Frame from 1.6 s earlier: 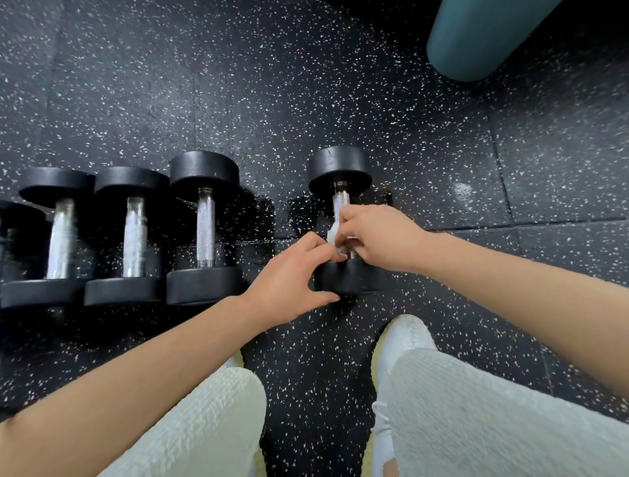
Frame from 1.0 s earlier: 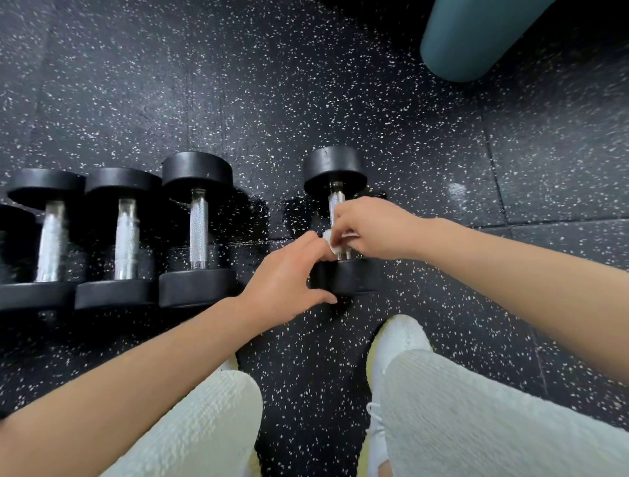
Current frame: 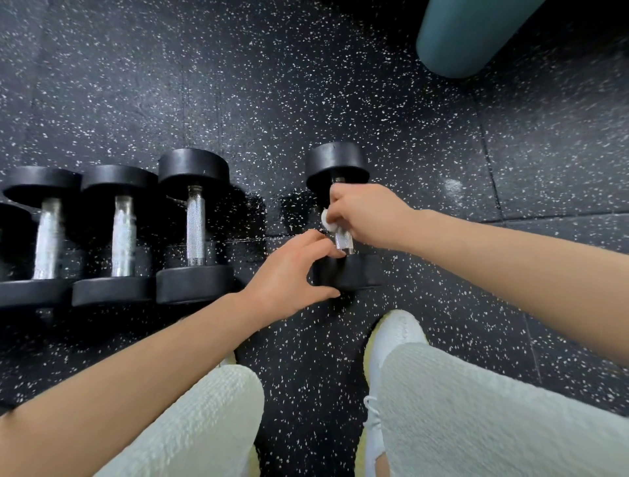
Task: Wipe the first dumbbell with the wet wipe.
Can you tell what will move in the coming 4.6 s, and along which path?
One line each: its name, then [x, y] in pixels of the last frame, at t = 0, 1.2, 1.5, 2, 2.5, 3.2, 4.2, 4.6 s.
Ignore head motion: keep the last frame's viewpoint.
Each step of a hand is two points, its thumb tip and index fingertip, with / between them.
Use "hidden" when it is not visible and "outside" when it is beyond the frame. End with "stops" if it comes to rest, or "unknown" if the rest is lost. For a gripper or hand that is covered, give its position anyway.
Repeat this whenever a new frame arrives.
white wet wipe: [330, 222] [336, 226] [334, 200] [337, 205] [341, 232] [344, 223] [345, 207] [348, 218]
black dumbbell with chrome handle: [341, 218] [348, 218] [349, 218] [349, 218] [350, 217] [356, 216] stops
left hand: [340, 293]/[338, 259] [343, 294]/[354, 254] [347, 292]/[358, 253] [349, 291]/[360, 252] [349, 292]/[356, 252] [359, 294]/[356, 258] [350, 291]/[357, 255] [354, 290]/[358, 255]
right hand: [347, 227]/[336, 232] [349, 235]/[347, 240] [357, 212]/[346, 210] [362, 220]/[350, 217] [354, 244]/[354, 251] [353, 224]/[345, 230] [359, 215]/[352, 215] [369, 227]/[364, 229]

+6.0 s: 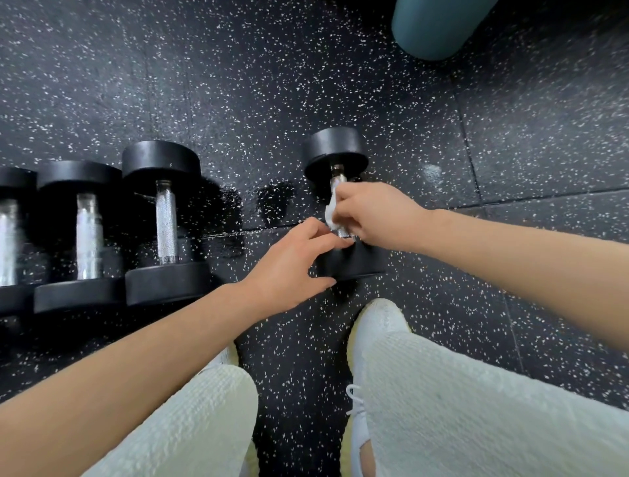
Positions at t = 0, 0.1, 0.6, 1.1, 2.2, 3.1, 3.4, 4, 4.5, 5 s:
white wet wipe: [331, 214] [334, 221] [339, 228] [340, 228] [341, 213] [343, 200] [340, 179] [348, 207] [349, 211] [351, 219]
black dumbbell with chrome handle: [341, 206] [343, 205] [343, 205] [347, 204] [355, 205] [354, 205] [354, 205] [359, 205] stops
left hand: [334, 281]/[351, 239] [338, 282]/[352, 239] [342, 279]/[344, 245] [344, 281]/[353, 242] [349, 278]/[367, 236] [349, 278]/[357, 241] [349, 278]/[359, 241] [352, 277]/[372, 235] [351, 276]/[371, 235] [354, 275]/[368, 241]
right hand: [346, 221]/[344, 227] [349, 232]/[347, 240] [352, 236]/[343, 246] [355, 235]/[347, 241] [360, 220]/[347, 223] [372, 216]/[360, 214] [368, 199]/[358, 197] [374, 219]/[366, 218] [367, 219]/[360, 223] [365, 225]/[358, 230]

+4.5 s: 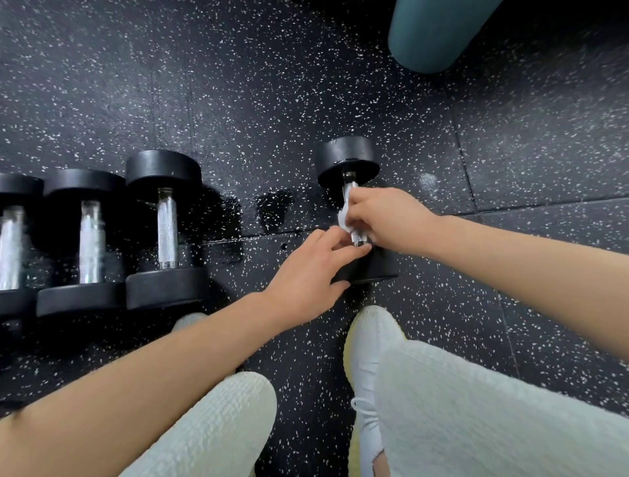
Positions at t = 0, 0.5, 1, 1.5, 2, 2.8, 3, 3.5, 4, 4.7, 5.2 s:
white wet wipe: [345, 218] [347, 226] [350, 229] [354, 232] [357, 231] [353, 199] [352, 186] [356, 186] [354, 186] [403, 208] [622, 236]
black dumbbell with chrome handle: [355, 211] [356, 211] [359, 210] [362, 211] [362, 211] [368, 212] [368, 211] [372, 211] [370, 213] [395, 237] [395, 237]
left hand: [347, 281]/[366, 242] [349, 281]/[363, 248] [349, 281]/[365, 253] [353, 282]/[370, 253] [355, 279]/[370, 255] [367, 285]/[382, 253] [366, 277]/[382, 252] [366, 280]/[384, 257] [357, 275]/[377, 260] [373, 289]/[418, 238] [622, 381]/[524, 279]
right hand: [363, 226]/[356, 230] [361, 232]/[353, 236] [361, 235]/[353, 242] [370, 236]/[360, 244] [375, 236]/[362, 244] [374, 207]/[363, 209] [374, 202]/[364, 201] [382, 197]/[369, 195] [381, 202]/[370, 206] [438, 201]/[431, 216] outside/[615, 223]

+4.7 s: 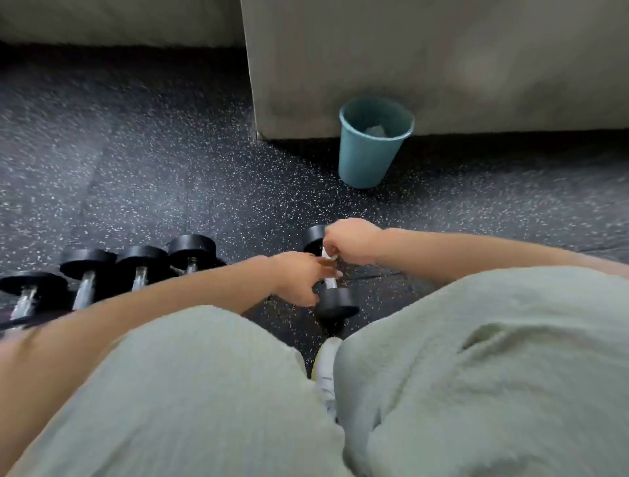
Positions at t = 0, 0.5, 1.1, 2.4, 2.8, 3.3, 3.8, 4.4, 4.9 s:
white wet wipe: [329, 256] [353, 240] [354, 269] [325, 252] [328, 266] [333, 278] [334, 278] [336, 277] [336, 267]
black dumbbell with chrome handle: [328, 273] [328, 273] [336, 267] [335, 267] [337, 267] stops
left hand: [314, 297]/[340, 272] [348, 272]/[333, 254] [331, 311]/[322, 279] [346, 308]/[339, 293] [342, 309]/[334, 288] [345, 309]/[342, 284] [343, 303]/[335, 288] [346, 305]/[335, 288] [348, 302]/[343, 284]
right hand: [348, 252]/[345, 260] [373, 235]/[362, 240] [370, 270]/[355, 267] [342, 258]/[332, 259] [345, 268]/[336, 270] [345, 282]/[340, 285] [353, 281]/[341, 288] [348, 277]/[345, 282] [345, 268]/[340, 270]

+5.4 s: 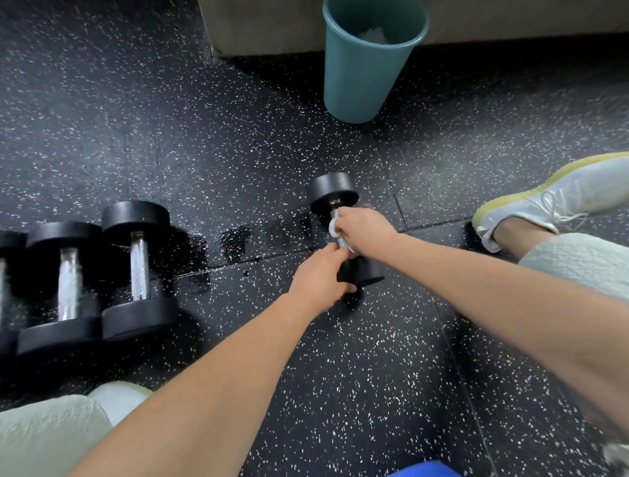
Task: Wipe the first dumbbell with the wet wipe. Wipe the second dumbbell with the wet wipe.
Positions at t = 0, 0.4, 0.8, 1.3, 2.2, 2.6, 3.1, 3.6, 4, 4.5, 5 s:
white wet wipe: [334, 229] [338, 217] [345, 235] [363, 248] [207, 305] [109, 300] [107, 294] [110, 293] [112, 279] [111, 280] [117, 269]
black dumbbell with chrome handle: [343, 231] [348, 230] [353, 229] [360, 230] stops
black dumbbell with chrome handle: [140, 269] [140, 269] [140, 269] [140, 269] [140, 269] [126, 273] [142, 264] stops
left hand: [357, 287]/[353, 254] [354, 285]/[360, 254] [363, 281]/[364, 256] [362, 294]/[371, 272] [122, 366]/[121, 320] [96, 367]/[90, 314] [111, 336]/[106, 316] [105, 333]/[101, 326] [107, 331]/[100, 322] [113, 333]/[99, 325] [137, 322]/[104, 302]
right hand: [352, 237]/[340, 236] [355, 224]/[346, 226] [360, 240]/[356, 245] [375, 251]/[374, 254] [224, 297]/[214, 297] [121, 296]/[114, 300] [127, 298]/[112, 306] [133, 292]/[122, 298] [133, 279]/[119, 283] [123, 278]/[116, 283] [132, 272]/[123, 275]

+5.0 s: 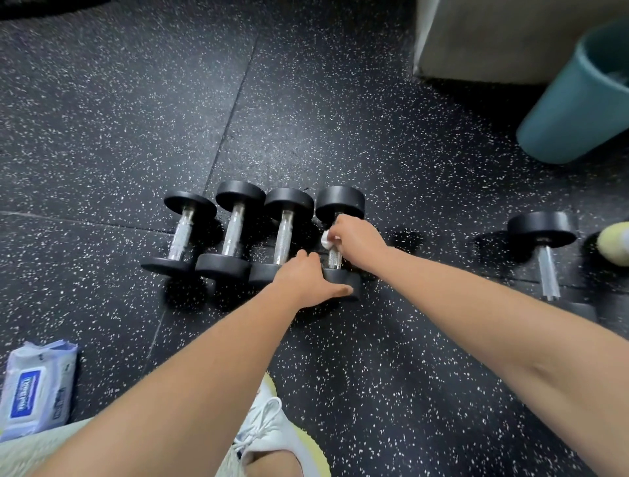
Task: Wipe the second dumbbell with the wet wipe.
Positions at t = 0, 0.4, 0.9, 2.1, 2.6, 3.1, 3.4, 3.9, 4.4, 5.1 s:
white wet wipe: [327, 239] [327, 250] [330, 229] [327, 221] [331, 233] [331, 246] [330, 254] [329, 253] [335, 250] [338, 261]
black dumbbell with chrome handle: [336, 242] [337, 241] [337, 241] [335, 243] [339, 244] [340, 243] [341, 243] [342, 242] [345, 243] [349, 244]
left hand: [350, 288]/[315, 262] [363, 292]/[312, 261] [362, 290]/[314, 261] [313, 296]/[319, 267] [320, 296]/[320, 266] [320, 298]/[322, 266] [314, 296]/[322, 265] [312, 290]/[329, 258] [306, 283]/[332, 266] [302, 282]/[333, 268]
right hand: [338, 245]/[330, 245] [337, 254]/[329, 256] [346, 237]/[344, 235] [340, 227]/[335, 231] [339, 236]/[335, 235] [340, 254]/[335, 252] [341, 258]/[333, 260] [337, 255]/[329, 257] [343, 254]/[337, 256] [349, 264]/[340, 268]

